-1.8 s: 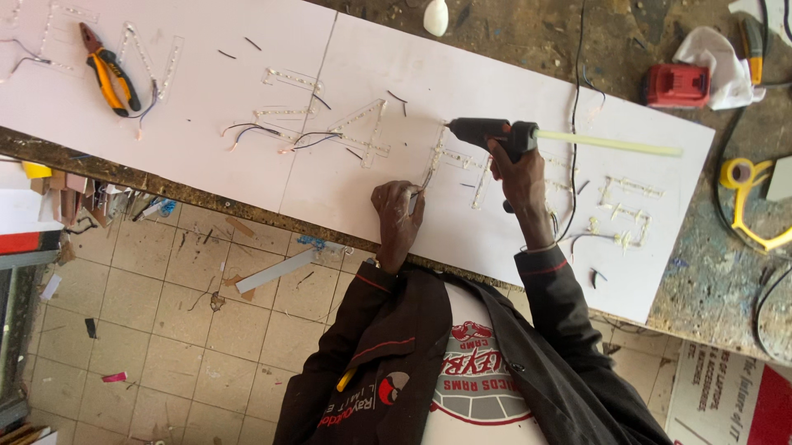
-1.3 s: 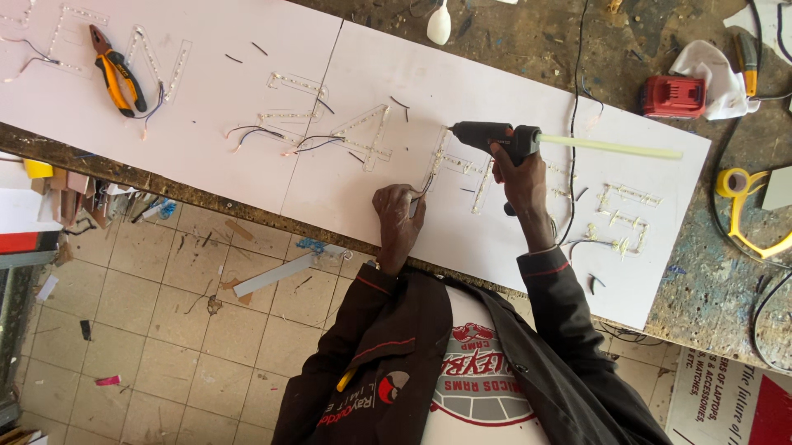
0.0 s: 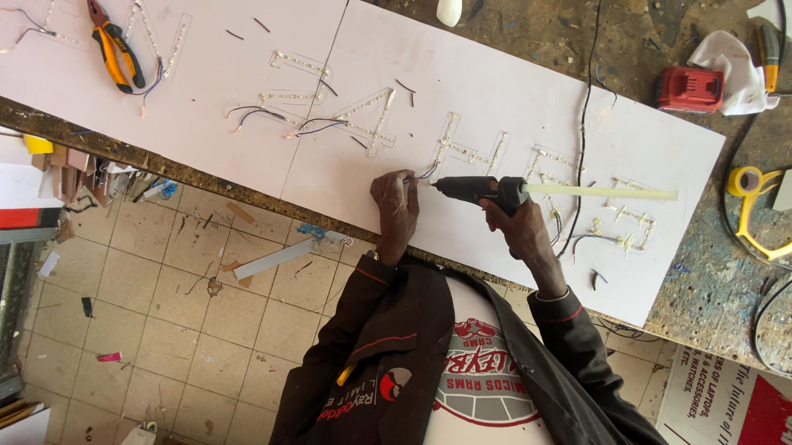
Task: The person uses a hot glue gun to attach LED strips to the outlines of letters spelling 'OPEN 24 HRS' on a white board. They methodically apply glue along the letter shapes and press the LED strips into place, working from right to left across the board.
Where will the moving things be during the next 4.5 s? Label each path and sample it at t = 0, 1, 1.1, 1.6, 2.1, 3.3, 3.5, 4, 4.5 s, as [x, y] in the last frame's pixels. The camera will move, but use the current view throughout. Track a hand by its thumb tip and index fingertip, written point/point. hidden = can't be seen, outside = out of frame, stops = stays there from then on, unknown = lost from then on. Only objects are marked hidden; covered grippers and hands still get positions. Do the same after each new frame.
black hot glue gun: [485, 190] [490, 184] [497, 181] [494, 170] [492, 168] [491, 175] [496, 174] [523, 125] [676, 169]
left hand: [415, 180]/[413, 172] [415, 181]/[414, 175] [415, 183]/[415, 178] [421, 184]/[419, 185] [421, 185]/[418, 184] [422, 190]/[421, 190] [421, 192]/[418, 191] [377, 147]/[375, 142] [373, 136]/[378, 131]
right hand: [479, 203]/[491, 217] [489, 196]/[498, 212] [494, 192]/[503, 209] [489, 179]/[502, 200] [489, 178]/[500, 197] [487, 184]/[496, 201] [492, 183]/[502, 204] [507, 140]/[518, 131] [700, 153]/[759, 173]

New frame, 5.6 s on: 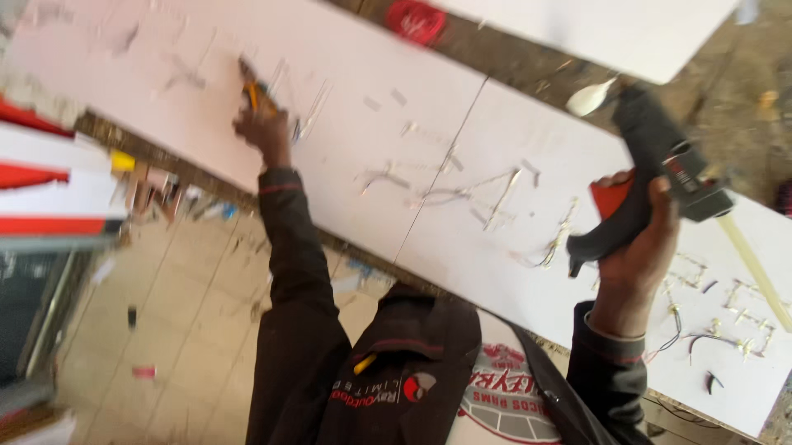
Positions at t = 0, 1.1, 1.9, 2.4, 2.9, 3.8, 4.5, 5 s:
black hot glue gun: [660, 167] [644, 164] [617, 105] [583, 195] [620, 227] [543, 246] stops
orange and black pliers: [256, 91] [494, 90] stops
long white sign board with LED letters: [418, 167] [423, 167] [443, 189] [434, 191] stops
left hand: [274, 111]/[254, 80] [270, 180]/[240, 195] [277, 217]/[284, 226] [342, 198]/[329, 193] [474, 169]/[466, 161] [467, 227]/[470, 224] stops
right hand: [656, 182]/[625, 178] [645, 179]/[623, 174] [630, 133]/[602, 129] [574, 199]/[568, 206] [613, 234]/[598, 235] [538, 253]/[536, 264] stops

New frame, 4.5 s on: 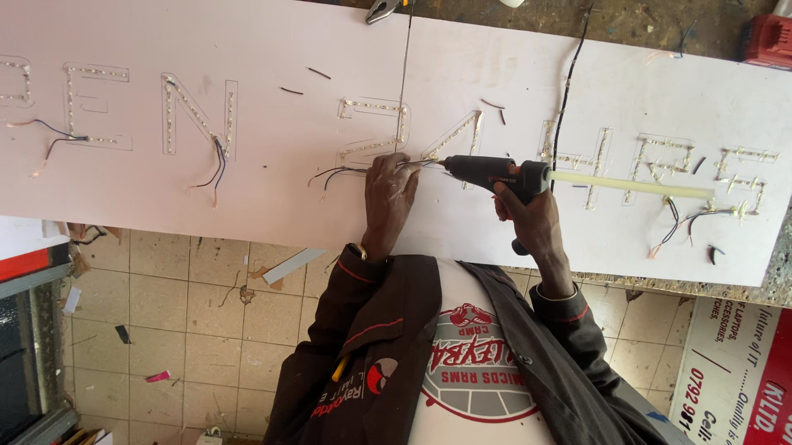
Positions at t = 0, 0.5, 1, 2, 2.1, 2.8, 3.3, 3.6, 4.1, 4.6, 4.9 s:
black hot glue gun: [497, 174] [496, 173] [499, 173] [512, 154] [516, 154] [529, 172] [530, 201] [526, 204] [549, 188] [554, 187] [550, 155]
short black wire offcut: [464, 185] [464, 185] [464, 185] [458, 176] [459, 179] [461, 190] hidden hidden hidden [463, 222] [447, 216]
left hand: [417, 172]/[420, 169] [415, 169]/[418, 167] [415, 170]/[415, 168] [449, 183]/[454, 176] [449, 183]/[452, 180] [454, 190]/[456, 189] [436, 188]/[440, 185] [436, 194]/[441, 192] [444, 201]/[449, 196] [456, 225]/[456, 221] [445, 219]/[440, 216]
right hand: [495, 185]/[495, 192] [491, 182]/[494, 193] [496, 185]/[499, 191] [506, 167]/[510, 167] [507, 165]/[512, 169] [525, 183]/[527, 190] [517, 208]/[531, 221] [516, 220]/[532, 230] [546, 199]/[551, 207] [547, 199]/[556, 206] [541, 169]/[548, 174]

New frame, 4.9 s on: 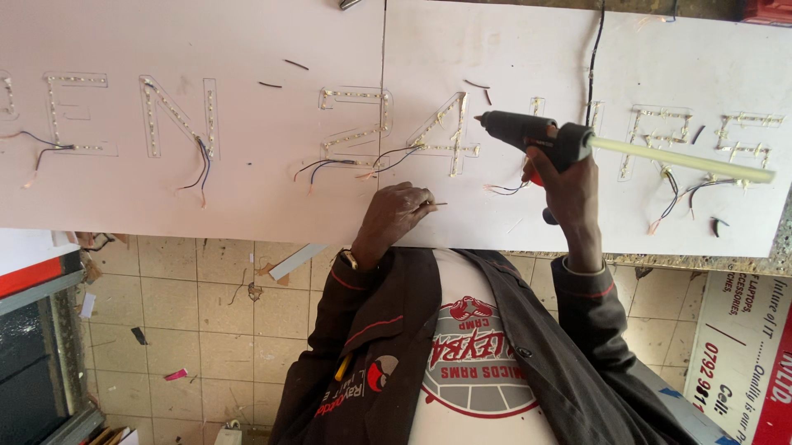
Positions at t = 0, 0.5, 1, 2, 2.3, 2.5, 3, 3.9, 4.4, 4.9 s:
black hot glue gun: [536, 135] [522, 123] [460, 120] [354, 96] [389, 88] [397, 93] [417, 94] [446, 106] [438, 103] [385, 131]
short black wire offcut: [437, 204] [436, 202] [369, 174] [233, 118] stops
left hand: [435, 207]/[430, 204] [429, 206]/[429, 200] [375, 176]/[371, 183] [283, 127]/[284, 110] [284, 125]/[287, 110] [290, 128]/[291, 115] [300, 127]/[294, 116] [307, 130]/[295, 120] [308, 136]/[295, 121] [315, 148]/[306, 154]
right hand: [528, 150]/[536, 154] [517, 136]/[526, 139] [442, 140]/[455, 129] [345, 109]/[371, 111] [375, 99]/[400, 105] [389, 104]/[413, 105] [413, 107]/[429, 113] [437, 120]/[455, 121] [429, 112]/[442, 119] [381, 143]/[399, 154]

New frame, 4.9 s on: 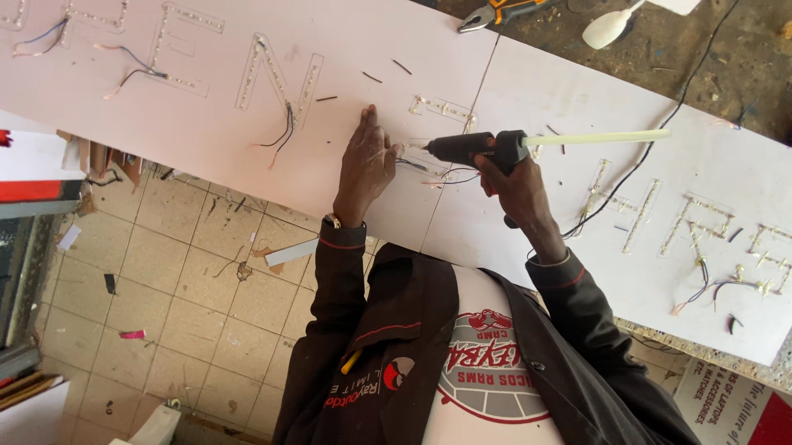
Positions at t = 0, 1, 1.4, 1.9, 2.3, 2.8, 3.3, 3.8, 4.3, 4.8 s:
black hot glue gun: [480, 150] [485, 172] [487, 174] [488, 171] [485, 171] [459, 155] [459, 154] [462, 159] [544, 178] [514, 193]
left hand: [398, 146]/[387, 149] [391, 164]/[387, 159] [393, 165]/[389, 158] [395, 158]/[388, 158] [394, 169]/[388, 164] [393, 174]/[391, 169] [393, 174]/[392, 169] [395, 173]/[392, 168] [446, 190]/[439, 189] [459, 216]/[456, 212]
right hand: [474, 159]/[485, 173] [481, 181]/[493, 196] [485, 182]/[498, 193] [486, 181]/[495, 192] [485, 182]/[492, 195] [456, 164]/[471, 180] [454, 164]/[471, 177] [456, 170]/[473, 183] [537, 183]/[534, 181] [510, 202]/[516, 212]

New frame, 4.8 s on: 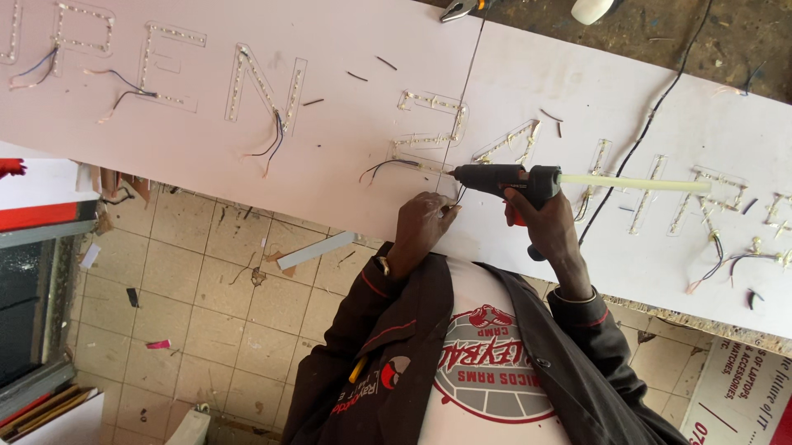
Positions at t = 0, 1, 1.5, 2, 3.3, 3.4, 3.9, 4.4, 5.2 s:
black hot glue gun: [510, 182] [566, 186] [704, 266] [491, 182] [367, 119] [359, 120] [363, 131] [322, 135] [307, 106]
long white sign board with LED letters: [424, 137] [424, 137] [424, 137] [410, 129] [419, 139] [408, 139] [403, 135] [390, 140] [390, 140]
left hand: [458, 209]/[454, 205] [441, 218]/[439, 215] [392, 260]/[386, 244] [328, 213]/[333, 221] [340, 206]/[341, 197] [334, 205]/[335, 198] [337, 211]/[340, 214] [306, 202]/[326, 221] [273, 156]/[275, 148]
right hand: [506, 192]/[513, 201] [557, 198]/[547, 203] [700, 308]/[660, 272] [461, 200]/[469, 192] [353, 133]/[361, 130] [343, 136]/[351, 134] [350, 145]/[356, 143] [304, 151]/[315, 145] [301, 112]/[302, 124]

